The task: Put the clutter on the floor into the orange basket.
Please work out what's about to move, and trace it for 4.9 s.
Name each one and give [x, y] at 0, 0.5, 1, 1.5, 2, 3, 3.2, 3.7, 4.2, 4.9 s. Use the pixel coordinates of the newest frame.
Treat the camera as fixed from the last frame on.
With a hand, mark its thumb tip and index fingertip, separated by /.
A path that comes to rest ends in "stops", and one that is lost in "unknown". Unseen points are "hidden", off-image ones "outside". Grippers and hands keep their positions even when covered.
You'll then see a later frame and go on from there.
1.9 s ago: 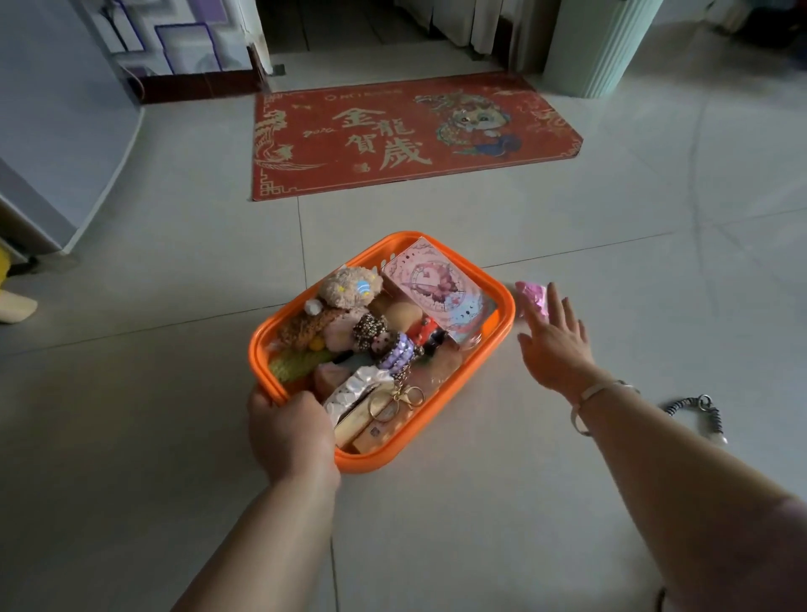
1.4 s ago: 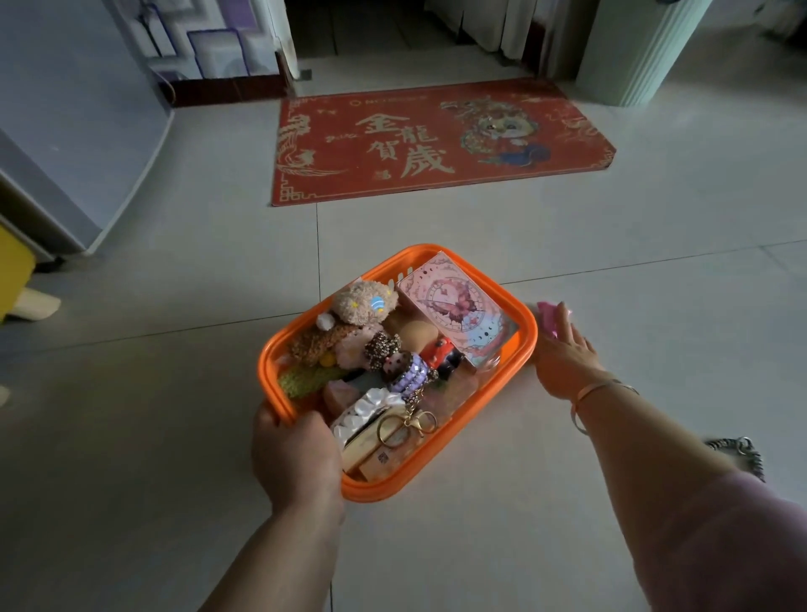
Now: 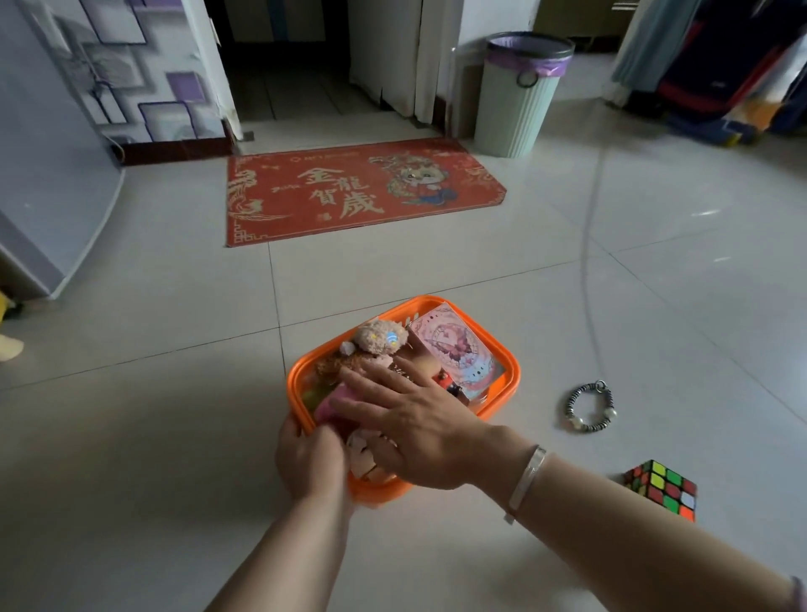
orange plastic basket: [403, 391] [419, 378] [426, 376] [426, 375] [427, 414] [460, 437] [472, 442] [475, 441] [458, 455] [465, 434]
small crumpled pink item: [335, 403] [387, 451] stops
beaded bracelet with pearls: [589, 406] [589, 406] [584, 388] [616, 335] [427, 355] [448, 422] stops
Rubik's cube: [662, 491] [662, 491] [662, 491] [662, 491] [662, 491] [662, 491] [667, 508] [654, 476] [552, 376] [422, 397]
left hand: [345, 413]/[329, 393] [359, 413]/[351, 380] [371, 405]/[359, 375] [369, 409]/[358, 378] [357, 422]/[354, 401] [373, 440]/[377, 422] [386, 439]/[393, 426] [390, 435]/[399, 428] [382, 449]/[387, 426] [381, 436]/[381, 418]
right hand: [367, 429]/[329, 390] [550, 397]/[583, 362] [574, 411]/[573, 389] [619, 360]/[610, 334] [466, 374]/[428, 367] [641, 437]/[655, 407] [632, 463]/[658, 441] [655, 472]/[643, 458] [522, 378]/[540, 324] [375, 424]/[404, 359]

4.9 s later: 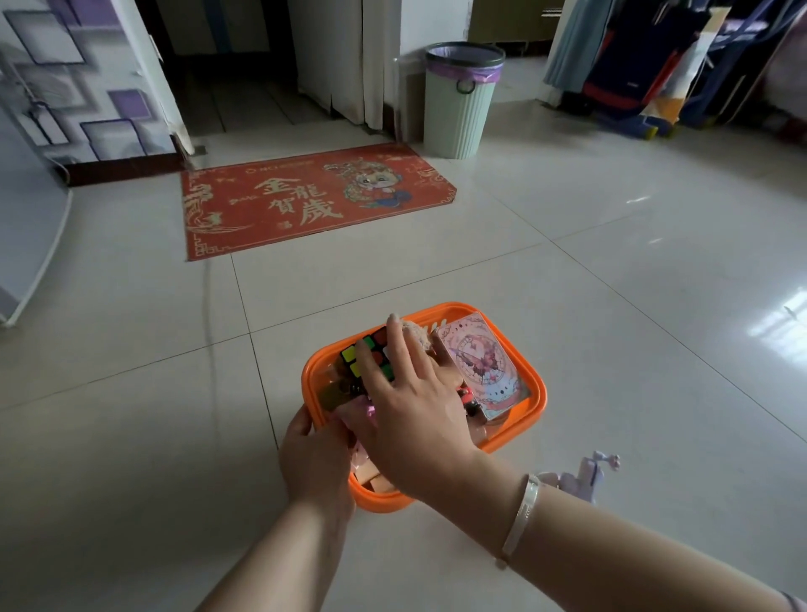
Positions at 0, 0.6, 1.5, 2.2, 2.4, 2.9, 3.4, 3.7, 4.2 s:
orange plastic basket: [424, 401] [415, 405] [403, 423] [406, 421] [413, 423] [407, 424] [410, 398] [419, 409] [410, 410]
Rubik's cube: [373, 358] [370, 379] stops
white suction phone holder: [577, 482] [577, 482] [620, 376] [522, 383] [496, 387] [468, 378] [480, 366] [470, 399] [470, 399]
left hand: [350, 411]/[349, 397] [341, 426]/[346, 404] [327, 438]/[331, 420] [331, 427]/[327, 407] [339, 429]/[339, 408] [331, 434]/[331, 415] [325, 396]/[328, 385] [328, 389]/[337, 378] [331, 395]/[342, 383]
right hand: [342, 395]/[363, 340] [572, 357]/[604, 326] [604, 365]/[626, 350] [477, 329]/[514, 344] [444, 337]/[474, 351] [465, 324]/[464, 343] [468, 305]/[458, 313] [471, 343]/[463, 340] [461, 343]/[466, 342]

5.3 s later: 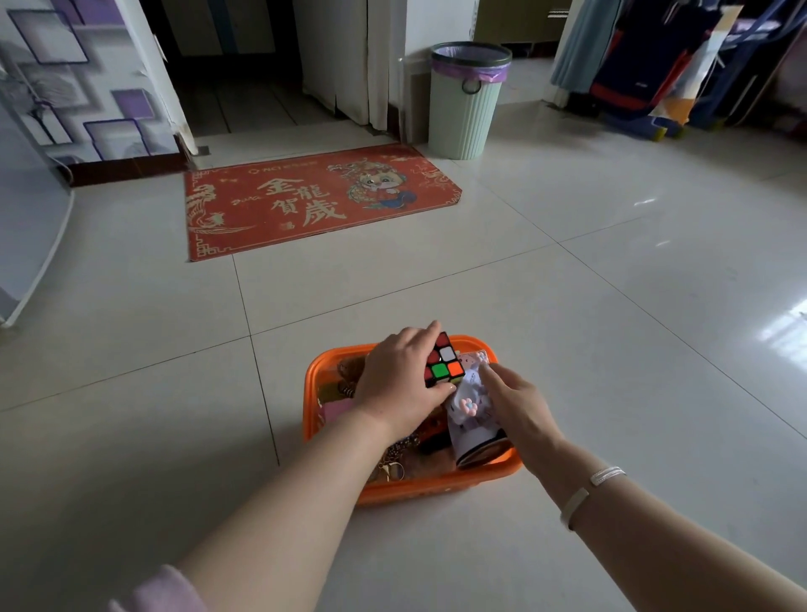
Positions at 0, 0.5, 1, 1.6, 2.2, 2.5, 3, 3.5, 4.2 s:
orange plastic basket: [414, 420] [413, 421] [413, 419] [424, 395] outside hidden hidden hidden hidden
left hand: [455, 370]/[435, 307] [364, 381]/[326, 326] [324, 393]/[304, 368] [337, 356]/[320, 336] outside unknown
right hand: [478, 362]/[472, 365] [487, 379]/[478, 361] [480, 381]/[479, 356] [497, 363]/[486, 344] outside unknown

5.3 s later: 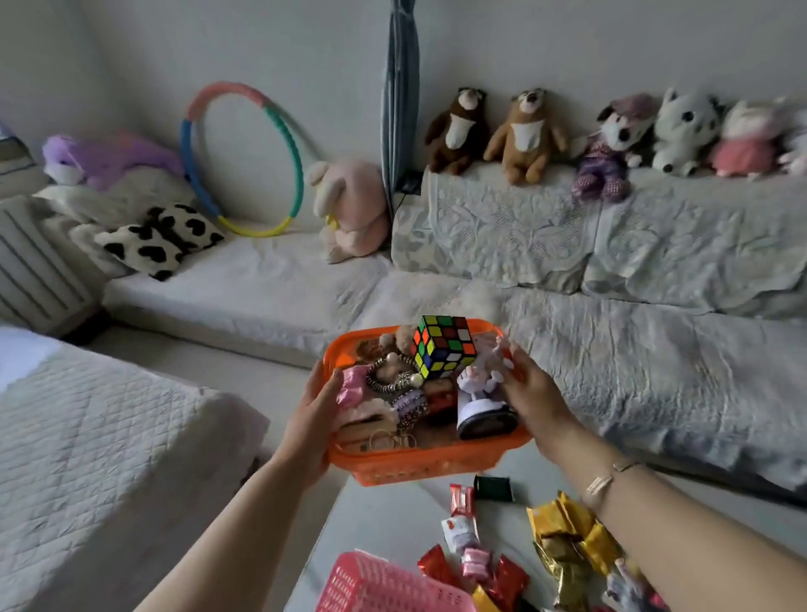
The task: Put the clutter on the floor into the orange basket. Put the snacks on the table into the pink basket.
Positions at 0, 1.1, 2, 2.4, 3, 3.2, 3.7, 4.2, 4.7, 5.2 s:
orange plastic basket: [426, 404] [419, 419] [422, 418] [424, 419] [420, 425] stops
pink plastic basket: [388, 589] [388, 589] [388, 589] [388, 589] [388, 589] [388, 589] outside [401, 602] [554, 607] [569, 591]
left hand: [351, 370]/[348, 353] [385, 388]/[384, 380] [384, 388]/[384, 379] [383, 385]/[372, 377] [392, 448]/[375, 419] [380, 493]/[362, 461] [339, 600]/[313, 571] [341, 572]/[345, 574] [470, 564]/[479, 560] [502, 571]/[506, 562]
right hand: [487, 354]/[488, 346] [451, 410]/[460, 397] [453, 408]/[465, 401] [452, 404]/[474, 399] [448, 453]/[468, 426] [440, 504]/[458, 471] outside/[463, 588] outside/[492, 581] outside/[651, 603] outside

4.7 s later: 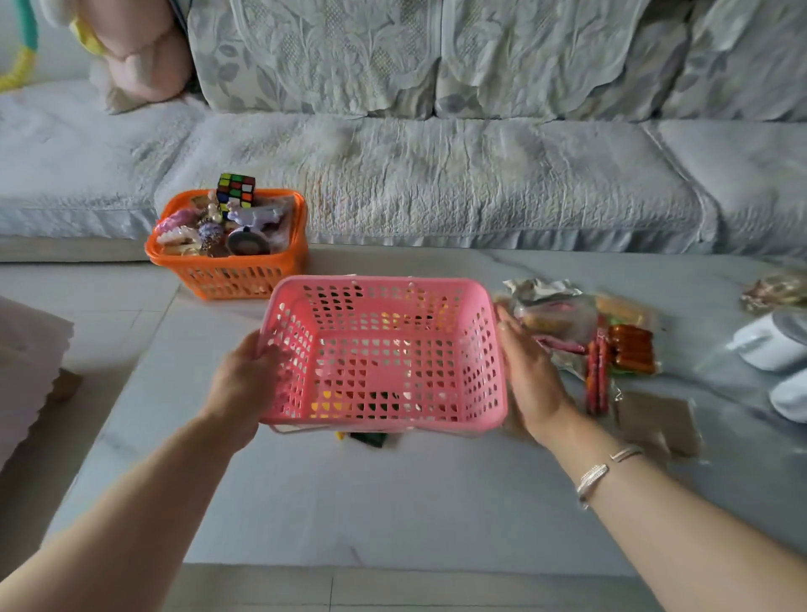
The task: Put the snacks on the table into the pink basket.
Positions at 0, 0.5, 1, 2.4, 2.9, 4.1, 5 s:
pink plastic basket: [383, 356] [401, 352] [380, 354] [445, 377] [446, 388] [488, 402] [482, 392]
wrapped brown bread slice: [517, 423] [522, 420] [548, 372] [493, 392] [493, 392] hidden hidden
wrapped brown bread slice: [624, 472] [624, 472] [624, 472] [624, 472] [611, 484] [552, 397] [598, 380]
left hand: [278, 343]/[290, 335] [323, 341]/[329, 333] [301, 343]/[306, 337] [384, 361]/[390, 355] [390, 370]/[390, 365] [432, 380]/[436, 370] [442, 362]/[440, 358]
right hand: [492, 321]/[476, 305] [518, 442]/[510, 382] [530, 400]/[548, 346] [606, 450]/[605, 386] [631, 519]/[593, 448] [544, 359]/[552, 343] [650, 439]/[645, 383]

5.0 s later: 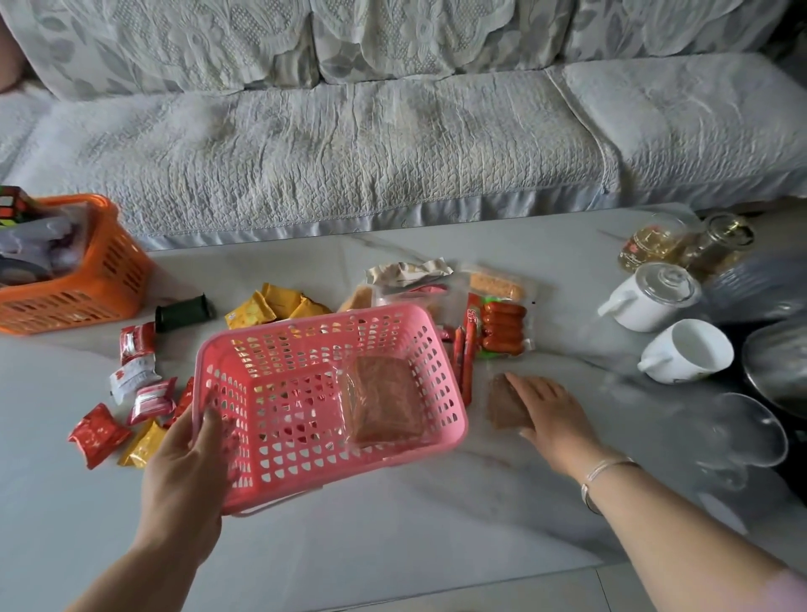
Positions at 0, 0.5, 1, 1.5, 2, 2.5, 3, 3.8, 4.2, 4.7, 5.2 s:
pink plastic basket: [328, 404] [340, 405] [339, 367] [323, 323] [318, 324] [322, 323] [327, 320] [318, 330] [298, 317] [298, 322] [309, 329]
wrapped brown bread slice: [514, 401] [427, 333] [381, 356] [370, 311] stops
pack of mini sausages: [501, 326] [501, 326] [501, 326] [501, 326] [495, 324] [506, 342] [552, 295] [281, 367] [276, 359] stops
red sausage stick: [469, 357] [469, 357] [469, 357] [469, 357] [469, 357] [469, 357] [469, 357] [469, 357] [469, 357] [475, 361] [459, 260]
left hand: [214, 398]/[230, 388] [221, 396]/[230, 383] [220, 376]/[233, 365] [216, 332]/[220, 325] [218, 327]/[224, 325] [227, 339]/[229, 331] [227, 345]/[241, 335] [201, 343]/[212, 339] [188, 341]/[199, 330] [193, 346]/[204, 337] [196, 348]/[207, 340]
right hand: [516, 425]/[509, 366] [395, 358]/[424, 266] [352, 344]/[384, 292] [481, 319]/[513, 284] [478, 338]/[505, 309] [494, 348]/[523, 312] [536, 313]/[582, 251] [300, 371]/[296, 317] [430, 296]/[432, 257] [481, 384]/[486, 377] [480, 290]/[477, 252]

